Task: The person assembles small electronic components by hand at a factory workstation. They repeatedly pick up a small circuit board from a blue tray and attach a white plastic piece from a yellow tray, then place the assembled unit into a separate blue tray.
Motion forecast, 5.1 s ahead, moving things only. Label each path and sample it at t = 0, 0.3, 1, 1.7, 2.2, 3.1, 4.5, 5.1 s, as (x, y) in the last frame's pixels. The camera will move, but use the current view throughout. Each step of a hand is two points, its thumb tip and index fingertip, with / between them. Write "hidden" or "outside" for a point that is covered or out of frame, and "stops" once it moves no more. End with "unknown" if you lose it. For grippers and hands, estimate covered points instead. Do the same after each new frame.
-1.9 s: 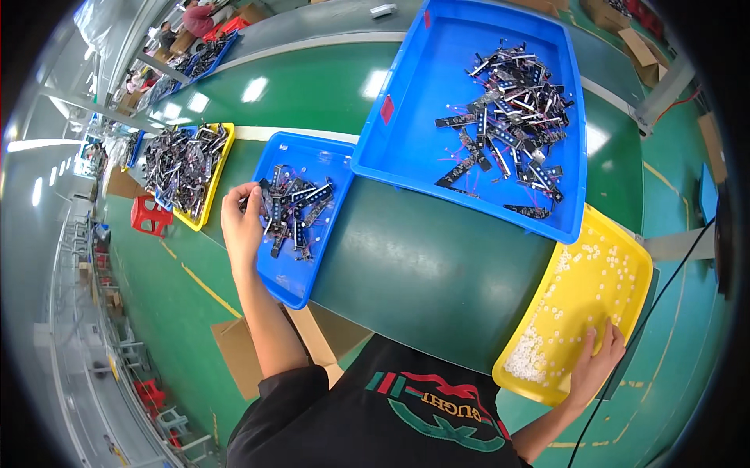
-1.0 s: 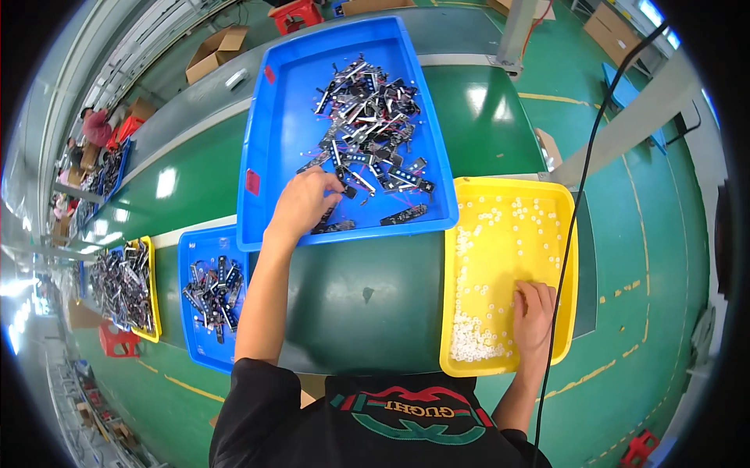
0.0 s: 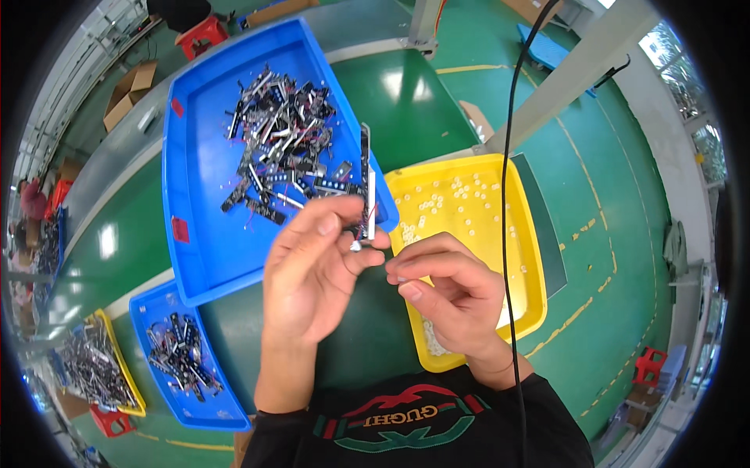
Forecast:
black circuit board with wires: (367, 185) (332, 188) (338, 214) (363, 211) (156, 322) hidden hidden hidden
black circuit board with wires: (300, 241) (300, 241) (300, 241) (300, 241) (300, 241) (300, 241) (377, 280) (374, 266)
small white plastic cap: hidden (380, 251) (398, 294) (395, 300) hidden hidden hidden hidden
small white plastic cap: hidden hidden hidden hidden hidden hidden (406, 274) (385, 295)
left hand: (326, 222)/(353, 199) (351, 255)/(346, 220) (391, 308)/(367, 265) (390, 307)/(379, 272) (182, 326)/(180, 320) (249, 247)/(237, 235) (365, 293)/(364, 261) (375, 307)/(360, 293)
right hand: (398, 293)/(398, 271) (387, 278)/(389, 254) (392, 307)/(400, 289) (389, 320)/(387, 296) (453, 249)/(453, 223) (477, 227)/(478, 218) (411, 280)/(412, 267) (390, 304)/(390, 284)

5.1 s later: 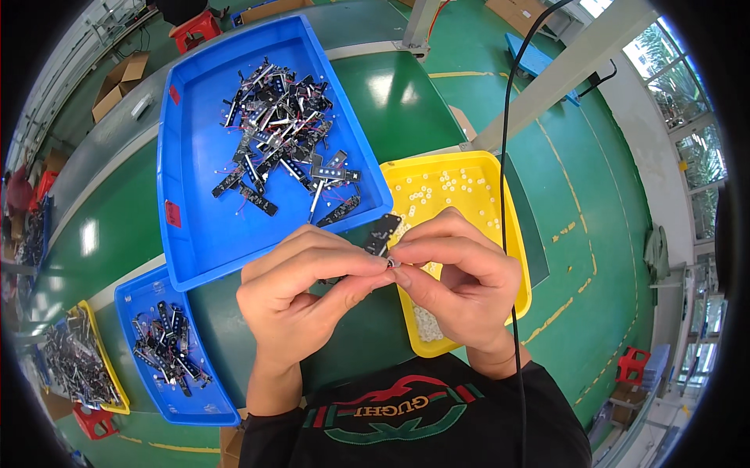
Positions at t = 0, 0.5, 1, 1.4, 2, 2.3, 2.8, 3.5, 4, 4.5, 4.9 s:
black circuit board with wires: (377, 240) (366, 233) (370, 231) (362, 229) (324, 268) hidden hidden hidden hidden hidden hidden
small white plastic cap: (393, 262) (397, 267) (392, 270) (380, 261) (319, 251) hidden hidden hidden hidden hidden hidden
left hand: (383, 275)/(371, 259) (381, 274)/(376, 261) (386, 283)/(381, 265) (373, 273)/(376, 261) (305, 258)/(286, 237) (132, 310)/(106, 309) (126, 349)/(116, 346) (397, 390)/(405, 382) (319, 373)/(316, 373) (346, 367)/(344, 364) (346, 362)/(341, 344)
right hand: (396, 273)/(399, 250) (396, 284)/(399, 256) (402, 282)/(395, 259) (412, 284)/(407, 235) (433, 282)/(421, 243) (486, 236)/(484, 220) (454, 236)/(453, 228) (433, 276)/(435, 274) (426, 282)/(428, 276) (424, 294)/(428, 292) (423, 301)/(426, 297)

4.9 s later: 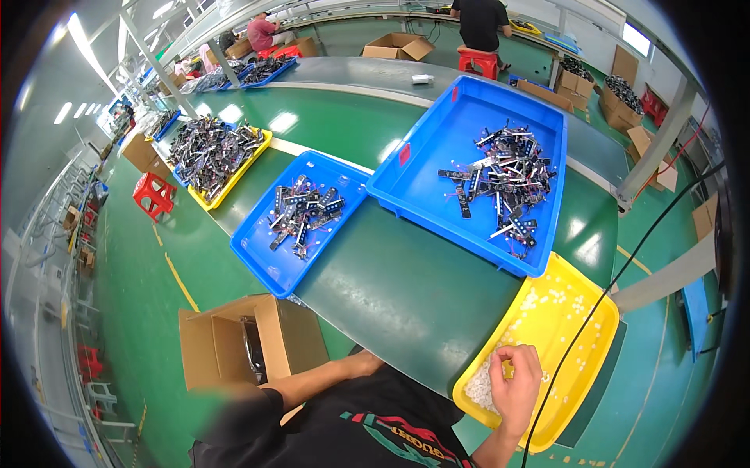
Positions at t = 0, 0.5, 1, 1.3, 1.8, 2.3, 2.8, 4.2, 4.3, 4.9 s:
black circuit board with wires: hidden hidden (508, 229) (508, 229) (508, 229) (507, 226) (512, 201) (529, 246) (529, 248) (530, 252)
small white plastic cap: hidden hidden hidden hidden hidden hidden hidden (553, 257) (549, 260) (542, 269)
left hand: (382, 366)/(396, 353) (380, 369)/(388, 360) (370, 352)/(369, 346) (363, 355)/(363, 340) (362, 382)/(362, 375) (496, 238)/(508, 216) (508, 216)/(522, 187) (530, 270)/(532, 262) (530, 273)/(533, 264) (531, 283)/(534, 266)
right hand: (498, 359)/(504, 356) (498, 361)/(504, 358) (505, 363)/(512, 362) (508, 364)/(514, 362) (525, 362)/(532, 360) (534, 367)/(541, 364) (548, 357)/(553, 352) (550, 266)/(557, 252) (547, 268)/(554, 254) (538, 278)/(548, 261)

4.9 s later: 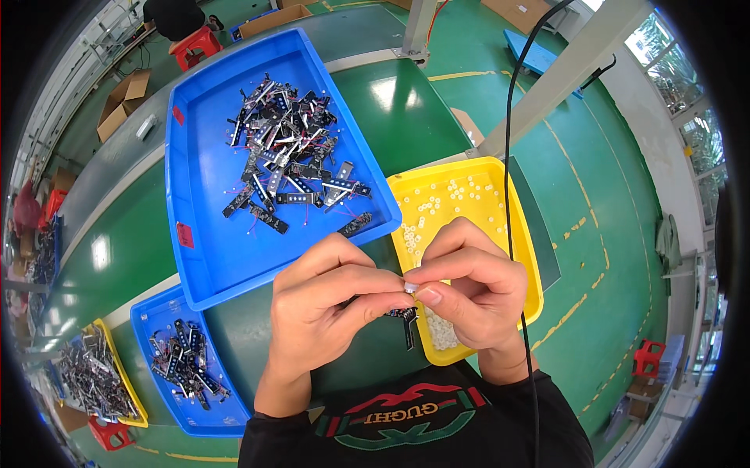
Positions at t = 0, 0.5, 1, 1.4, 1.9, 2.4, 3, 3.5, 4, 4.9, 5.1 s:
black circuit board with wires: (384, 309) (382, 311) (379, 312) (371, 305) (370, 309) (387, 299) (381, 311) (373, 315) (398, 309) (146, 352) (147, 330)
small white plastic cap: (410, 287) (402, 287) (405, 283) (397, 271) (390, 268) (414, 265) (407, 283) (400, 298) hidden hidden hidden
left hand: (410, 302)/(396, 281) (405, 299)/(388, 264) (390, 287)/(384, 268) (387, 276)/(381, 254) (382, 269)/(379, 253) (393, 282)/(388, 261) (397, 300)/(376, 272) (393, 303)/(366, 271) (385, 280)/(387, 268) (141, 359)/(139, 356) (146, 339)/(145, 339)
right hand: (413, 295)/(409, 275) (408, 300)/(403, 276) (404, 297)/(405, 264) (404, 278)/(398, 256) (400, 277)/(399, 257) (412, 276)/(424, 260) (408, 294)/(415, 280) (406, 307)/(406, 291) (411, 293)/(410, 280) (490, 244)/(489, 217) (487, 241)/(487, 222)

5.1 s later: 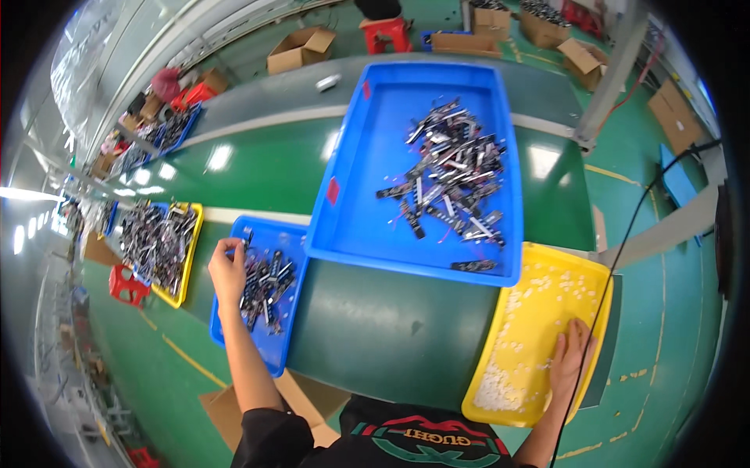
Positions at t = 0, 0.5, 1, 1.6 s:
black circuit board with wires: (411, 219) (411, 219) (412, 231) (399, 192)
left hand: (237, 246)/(235, 245) (340, 232)/(337, 223) (422, 246)/(418, 233) (403, 220)/(401, 213)
right hand: (565, 337)/(573, 321) (563, 342)/(565, 331) (543, 353)/(549, 342) (535, 343)/(539, 331)

